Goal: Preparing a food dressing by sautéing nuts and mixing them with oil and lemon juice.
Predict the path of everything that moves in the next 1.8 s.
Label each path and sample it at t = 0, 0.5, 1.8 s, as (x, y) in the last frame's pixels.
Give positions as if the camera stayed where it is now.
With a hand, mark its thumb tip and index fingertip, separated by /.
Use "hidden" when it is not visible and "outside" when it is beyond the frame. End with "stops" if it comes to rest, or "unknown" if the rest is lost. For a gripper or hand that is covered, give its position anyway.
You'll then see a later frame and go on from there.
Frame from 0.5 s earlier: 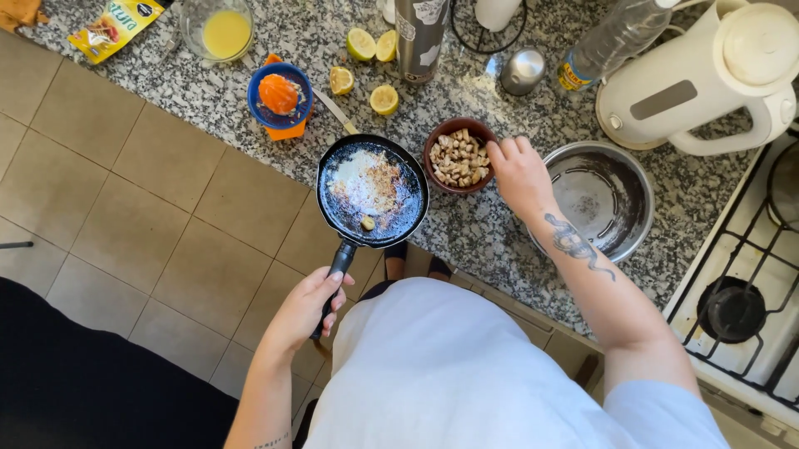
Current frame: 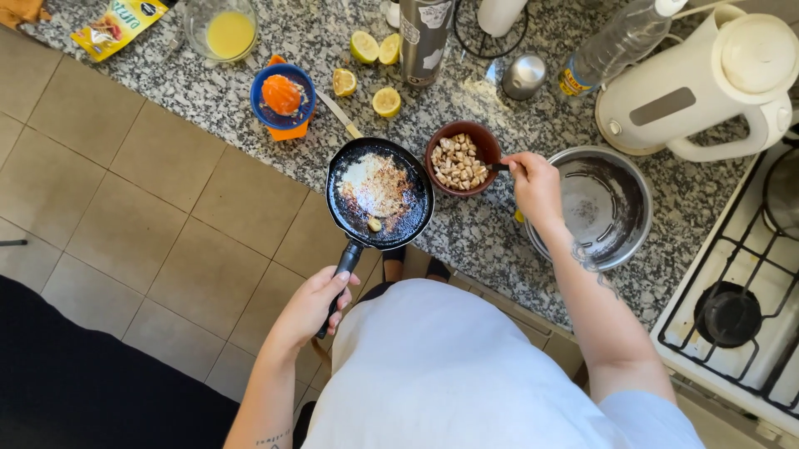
small black frying pan: (380, 195) (375, 194) (516, 195)
black-handled metal spoon: (499, 167) (488, 163) (676, 215)
left hand: (344, 274)/(356, 283) (341, 275)/(352, 284) (421, 250)/(416, 269)
right hand: (511, 161)/(502, 160) (503, 160)/(491, 155) (693, 241)/(691, 229)

